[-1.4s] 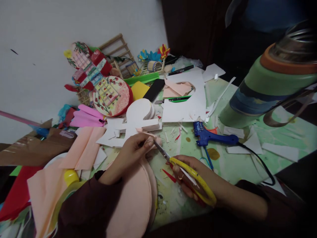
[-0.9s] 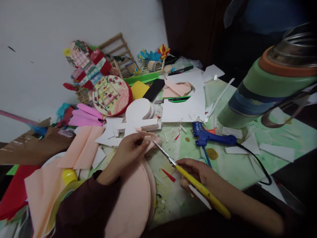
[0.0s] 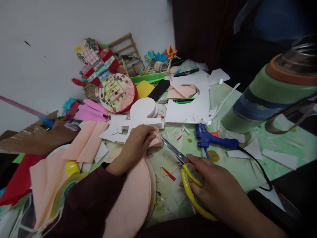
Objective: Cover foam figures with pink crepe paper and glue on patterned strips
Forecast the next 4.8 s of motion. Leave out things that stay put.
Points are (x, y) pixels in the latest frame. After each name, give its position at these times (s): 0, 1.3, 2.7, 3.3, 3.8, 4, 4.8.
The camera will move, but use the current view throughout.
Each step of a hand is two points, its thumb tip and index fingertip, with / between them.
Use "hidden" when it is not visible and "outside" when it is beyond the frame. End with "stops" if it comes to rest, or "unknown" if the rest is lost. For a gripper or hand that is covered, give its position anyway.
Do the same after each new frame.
yellow and red scissors: (187, 169) (188, 166) (185, 161) (185, 159) (183, 156) (182, 156) (177, 154)
left hand: (155, 135)/(157, 133) (146, 134)/(145, 138) (153, 135)/(157, 137) (153, 136)/(157, 137) (154, 136)/(157, 137) (154, 136)/(156, 136) (151, 132)/(152, 134)
right hand: (193, 179)/(185, 157) (194, 177)/(187, 157) (193, 176)/(184, 154) (194, 172)/(184, 152) (191, 165)/(180, 150) (191, 166)/(179, 152) (185, 165)/(174, 150)

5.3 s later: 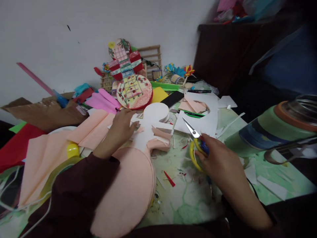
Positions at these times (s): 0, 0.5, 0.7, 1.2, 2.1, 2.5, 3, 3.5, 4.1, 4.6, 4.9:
yellow and red scissors: (197, 140) (192, 135) (187, 131) (198, 142) (198, 142) (198, 142) (198, 142) (198, 142) (195, 143) (192, 130) (182, 125)
foam figure partly covered in pink crepe paper: (135, 167) (135, 170) (134, 169) (134, 168) (136, 172) (134, 174) (134, 172) (127, 177) (127, 175) (126, 176) (125, 178)
left hand: (140, 122)/(140, 116) (152, 142)/(152, 144) (153, 139)/(153, 143) (155, 136)/(156, 137) (152, 148)/(160, 145) (154, 148)/(160, 146) (160, 146)/(164, 145) (160, 152)/(163, 154) (156, 152)/(160, 153) stops
right hand: (199, 150)/(199, 137) (192, 143)/(193, 143) (178, 141)/(180, 140) (168, 143)/(163, 138) (164, 148)/(161, 141) (203, 152)/(203, 142) (212, 171)/(221, 161) (210, 163)/(217, 153) (216, 157)/(209, 155) (203, 140)/(206, 138) (190, 130)/(189, 127)

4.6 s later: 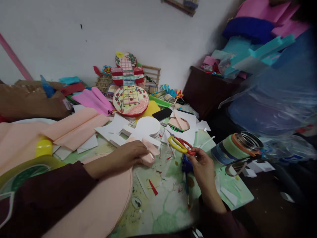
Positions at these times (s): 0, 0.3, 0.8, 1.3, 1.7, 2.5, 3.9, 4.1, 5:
yellow and red scissors: (179, 143) (171, 138) stops
blue hot glue gun: (187, 164) (187, 164) (189, 164) (188, 165) (196, 167) (191, 166) (200, 177) (179, 173) (174, 164)
foam figure partly covered in pink crepe paper: (113, 180) (112, 182) (114, 179) (116, 180) (116, 178) (118, 175) (117, 186) (117, 179) (114, 183)
thin blue paintbrush: (187, 188) (187, 188) (187, 188) (187, 188) (186, 189) (183, 190) (176, 173) (183, 156) (183, 156)
left hand: (146, 159)/(149, 159) (146, 159)/(149, 158) (147, 161)/(149, 157) (144, 162)/(152, 159) (144, 163)/(151, 154) (144, 152)/(144, 153) (166, 162)/(170, 162) (139, 156)/(139, 152) (144, 160)/(149, 149)
right hand: (187, 152)/(189, 151) (176, 143)/(176, 140) (184, 171)/(196, 162) (194, 175)/(194, 168) (196, 174)/(197, 165) (183, 170)/(184, 169) (189, 183)/(189, 173) (174, 175)/(175, 179) (174, 165)/(167, 170)

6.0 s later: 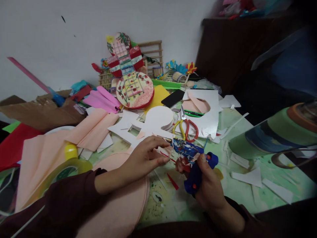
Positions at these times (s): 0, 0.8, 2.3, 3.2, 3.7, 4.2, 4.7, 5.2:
blue hot glue gun: (194, 159) (210, 155) (189, 157) (191, 158) (194, 158) (201, 155) (202, 154) (206, 156)
thin red paper strip: (165, 155) (193, 197) stops
left hand: (169, 158)/(170, 150) (118, 111)/(115, 109) (188, 162)/(182, 165) (184, 155)/(183, 157) (178, 151)/(173, 156) (129, 116)/(120, 118) (134, 115)/(135, 119) (143, 125)/(144, 117)
right hand: (199, 153)/(184, 162) (212, 152)/(199, 157) (189, 163)/(184, 158) (196, 159)/(182, 152) (203, 158)/(184, 156) (213, 153)/(191, 154) (215, 152)/(194, 153) (217, 153)/(196, 153)

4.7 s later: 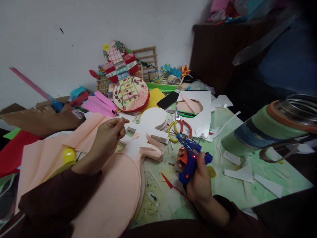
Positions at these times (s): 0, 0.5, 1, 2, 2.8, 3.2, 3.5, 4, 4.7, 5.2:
blue hot glue gun: (192, 152) (196, 154) (195, 153) (188, 159) (201, 156) (188, 156) (183, 155) (182, 155) (186, 156) (188, 156)
foam figure partly covered in pink crepe paper: (125, 172) (125, 172) (125, 172) (125, 172) (125, 172) (124, 171) (125, 172) (126, 172) (127, 174) (132, 177)
left hand: (127, 118)/(128, 121) (136, 127)/(137, 119) (146, 142)/(132, 155) (167, 166)/(164, 172) (142, 140)/(138, 146) (147, 150)/(145, 150) (148, 146)/(144, 150) (150, 145)/(150, 142) (149, 148)/(151, 145) (158, 156)/(157, 153)
right hand: (203, 149)/(185, 151) (205, 150)/(188, 151) (202, 151)/(186, 150) (170, 168)/(171, 164) (183, 159)/(186, 158) (176, 160)/(180, 160) (173, 160)/(177, 163) (175, 159)/(177, 162) (178, 160)/(178, 162) (179, 160)/(181, 164)

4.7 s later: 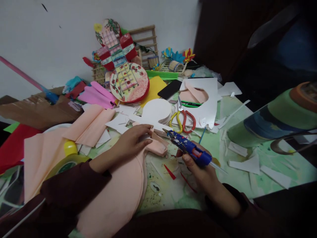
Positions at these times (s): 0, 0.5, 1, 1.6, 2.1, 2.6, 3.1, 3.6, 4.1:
blue hot glue gun: (190, 148) (192, 148) (191, 150) (190, 151) (191, 149) (190, 151) (188, 153) (183, 149) (169, 144)
foam figure partly covered in pink crepe paper: (128, 167) (132, 171) (137, 171) (136, 168) (133, 168) (129, 165) stops
left hand: (151, 140)/(152, 137) (160, 149)/(159, 146) (167, 146)/(164, 150) (165, 145)/(164, 147) (157, 151)/(159, 142) (149, 140)/(147, 143) (150, 137)/(148, 140) (146, 149)/(148, 151) (142, 149)/(148, 152)
right hand: (182, 153)/(182, 155) (183, 153)/(185, 157) (183, 155)/(185, 158) (183, 156)/(185, 158) (184, 154)/(186, 157) (181, 154)/(183, 158) (178, 158)/(179, 160) (174, 154)/(183, 160) (160, 149)/(173, 155)

